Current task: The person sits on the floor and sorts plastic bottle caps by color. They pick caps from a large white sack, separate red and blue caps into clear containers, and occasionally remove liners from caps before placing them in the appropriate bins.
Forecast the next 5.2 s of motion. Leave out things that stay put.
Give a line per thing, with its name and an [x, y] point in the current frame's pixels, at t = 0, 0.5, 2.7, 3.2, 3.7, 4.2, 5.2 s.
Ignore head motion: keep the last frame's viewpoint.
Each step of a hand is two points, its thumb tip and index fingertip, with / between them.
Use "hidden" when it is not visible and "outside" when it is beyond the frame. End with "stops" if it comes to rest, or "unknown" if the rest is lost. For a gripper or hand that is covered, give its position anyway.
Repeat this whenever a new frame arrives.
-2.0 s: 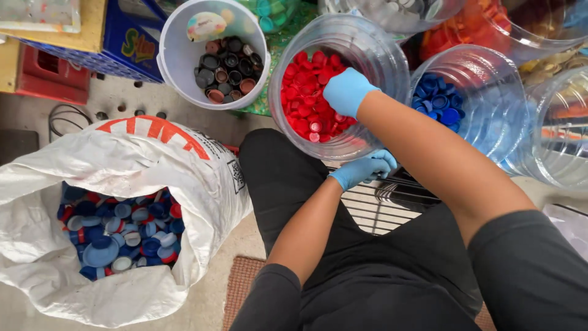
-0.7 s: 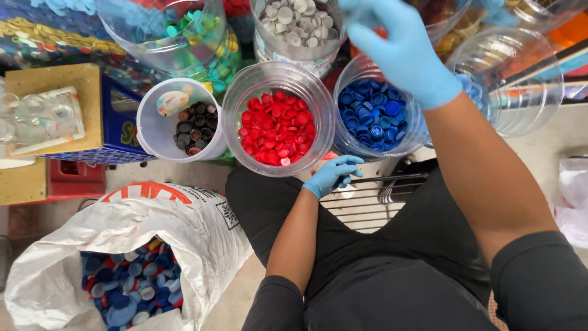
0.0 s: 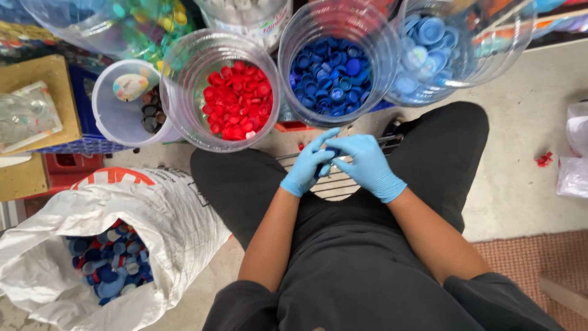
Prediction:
handful of dark blue bottle caps: [321, 169] [313, 169] [314, 165] [317, 170] [319, 161] [322, 156] hidden
left hand: [333, 154]/[337, 132] [320, 146]/[327, 133] [312, 146]/[319, 140] [308, 135]/[326, 141] [307, 143]/[320, 132] [324, 159]/[320, 139] [318, 148]/[318, 136]
right hand: [329, 161]/[325, 143] [386, 160]/[404, 130] unknown

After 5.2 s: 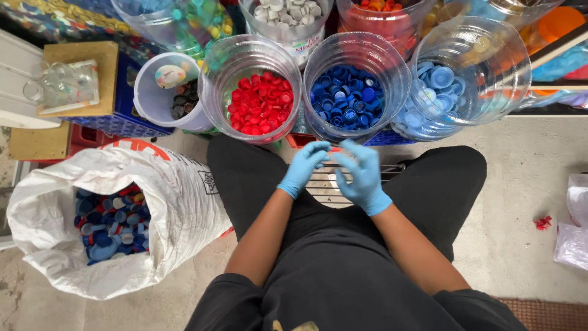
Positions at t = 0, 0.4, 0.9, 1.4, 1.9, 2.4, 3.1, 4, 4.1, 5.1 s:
handful of blue bottle caps: hidden hidden hidden hidden hidden [105, 201] [438, 34] [503, 12] [503, 13] [437, 41]
left hand: [325, 154]/[327, 144] [195, 169]/[189, 156] [157, 200]/[145, 185] [141, 202]/[137, 202] [89, 202]/[92, 210] [93, 175]/[90, 187] [463, 42]/[449, 46] [521, 25]/[507, 27] [520, 26]/[507, 27] [474, 9]/[459, 17]
right hand: [338, 166]/[338, 150] [326, 186]/[326, 169] [327, 185]/[327, 171] [323, 187]/[324, 172] [325, 188]/[325, 172] [324, 189]/[324, 173] [322, 180]/[320, 168] [323, 183]/[329, 183] stops

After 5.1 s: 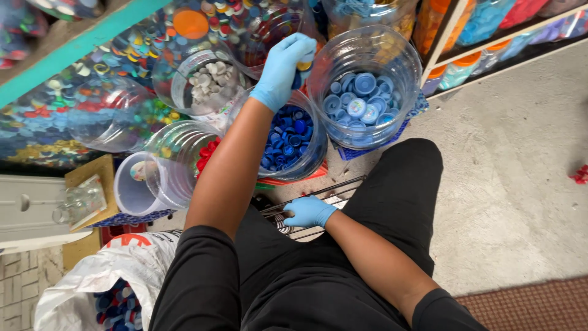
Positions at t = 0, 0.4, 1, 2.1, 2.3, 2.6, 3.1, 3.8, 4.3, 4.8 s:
handful of blue bottle caps: [298, 79] [245, 100] [235, 112] [294, 84] [313, 80] [295, 86] [237, 137] [256, 187] [264, 190] [272, 192]
gold bottle cap: [304, 65] [247, 92] [235, 102] [303, 74] [325, 69] [301, 76] [245, 125] [261, 184] [264, 191] [270, 175]
left hand: [314, 43]/[303, 55] [252, 71]/[248, 74] [231, 82]/[238, 91] [303, 60]/[300, 65] [318, 54]/[316, 56] [298, 68]/[300, 65] [235, 128]/[239, 115] [260, 188]/[257, 171] [259, 193]/[256, 177] [269, 190]/[269, 180]
right hand: [283, 222]/[294, 219] [281, 224]/[283, 214] [283, 223]/[286, 213] [283, 223]/[284, 214] [281, 218]/[280, 209] [276, 213]/[270, 203] [269, 217]/[258, 207] [257, 191]/[250, 176] [265, 186]/[258, 181] [274, 170]/[264, 166]

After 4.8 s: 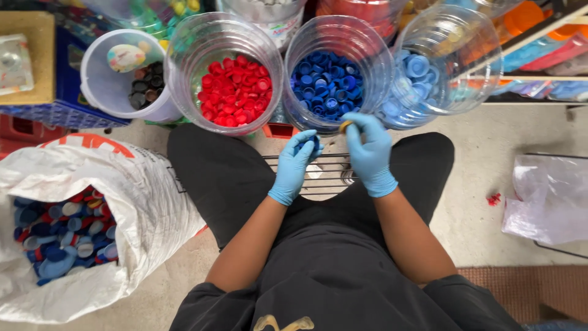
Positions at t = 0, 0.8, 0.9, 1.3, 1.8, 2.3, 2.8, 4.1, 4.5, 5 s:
handful of blue bottle caps: [314, 144] [303, 150] [303, 149] [306, 149] [301, 156] [303, 157] [308, 162] [307, 165] [310, 160] [313, 145]
dark blue bottle cap: hidden hidden hidden [307, 145] [355, 96] hidden hidden hidden hidden hidden
left hand: [313, 141]/[314, 130] [300, 135]/[306, 133] [299, 134]/[307, 132] [302, 138]/[309, 132] [294, 134]/[309, 148] [287, 134]/[311, 151] [299, 139]/[319, 149] [295, 134]/[319, 152] [304, 136]/[321, 147] [320, 148]/[324, 143]
right hand: [352, 122]/[347, 114] [415, 44]/[411, 27] [391, 60]/[385, 43] [310, 156]/[303, 135] [346, 101]/[357, 82] [309, 151]/[303, 133] [307, 168]/[303, 151] [390, 111]/[412, 94] [381, 111]/[418, 82] [320, 163]/[315, 147]

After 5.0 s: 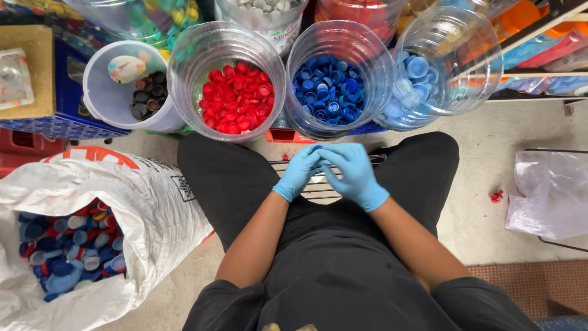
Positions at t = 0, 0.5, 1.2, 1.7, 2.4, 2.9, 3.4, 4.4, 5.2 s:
dark blue bottle cap: hidden hidden hidden hidden [322, 158] [323, 161] [427, 162] hidden hidden
white bottle cap: hidden hidden hidden hidden hidden hidden hidden [68, 224] [85, 221]
left hand: [323, 152]/[327, 147] [326, 161]/[322, 159] [323, 157]/[326, 159] [325, 169]/[326, 159] [322, 164]/[320, 162] [317, 153]/[318, 155] [309, 161]/[313, 154] [128, 219]/[107, 214] [101, 219]/[97, 219]
right hand: [325, 167]/[319, 152] [320, 169]/[316, 155] [323, 159]/[328, 162] [325, 157]/[327, 171] [318, 162]/[322, 162] [322, 163]/[322, 154] [412, 155]/[410, 146] [314, 176]/[304, 154] [315, 191]/[312, 181]

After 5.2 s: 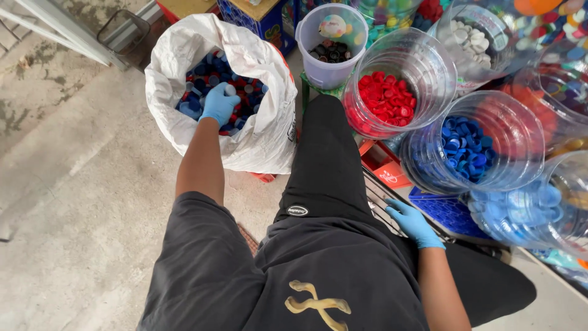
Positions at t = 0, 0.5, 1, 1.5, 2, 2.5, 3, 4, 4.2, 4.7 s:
white bottle cap: [230, 90] [216, 81] [212, 52] outside hidden hidden hidden hidden hidden hidden
handful of red bottle caps: hidden hidden [221, 74] [392, 20] [471, 48] [487, 64] [423, 81] [403, 66] stops
left hand: [237, 98]/[234, 96] [229, 85]/[221, 85] [231, 58]/[219, 59] [414, 3]/outside [493, 36]/[482, 43] [507, 57]/[504, 54] [451, 76]/[460, 70] [432, 53]/[426, 53] [427, 61]/[426, 53] [433, 56]/[428, 54]

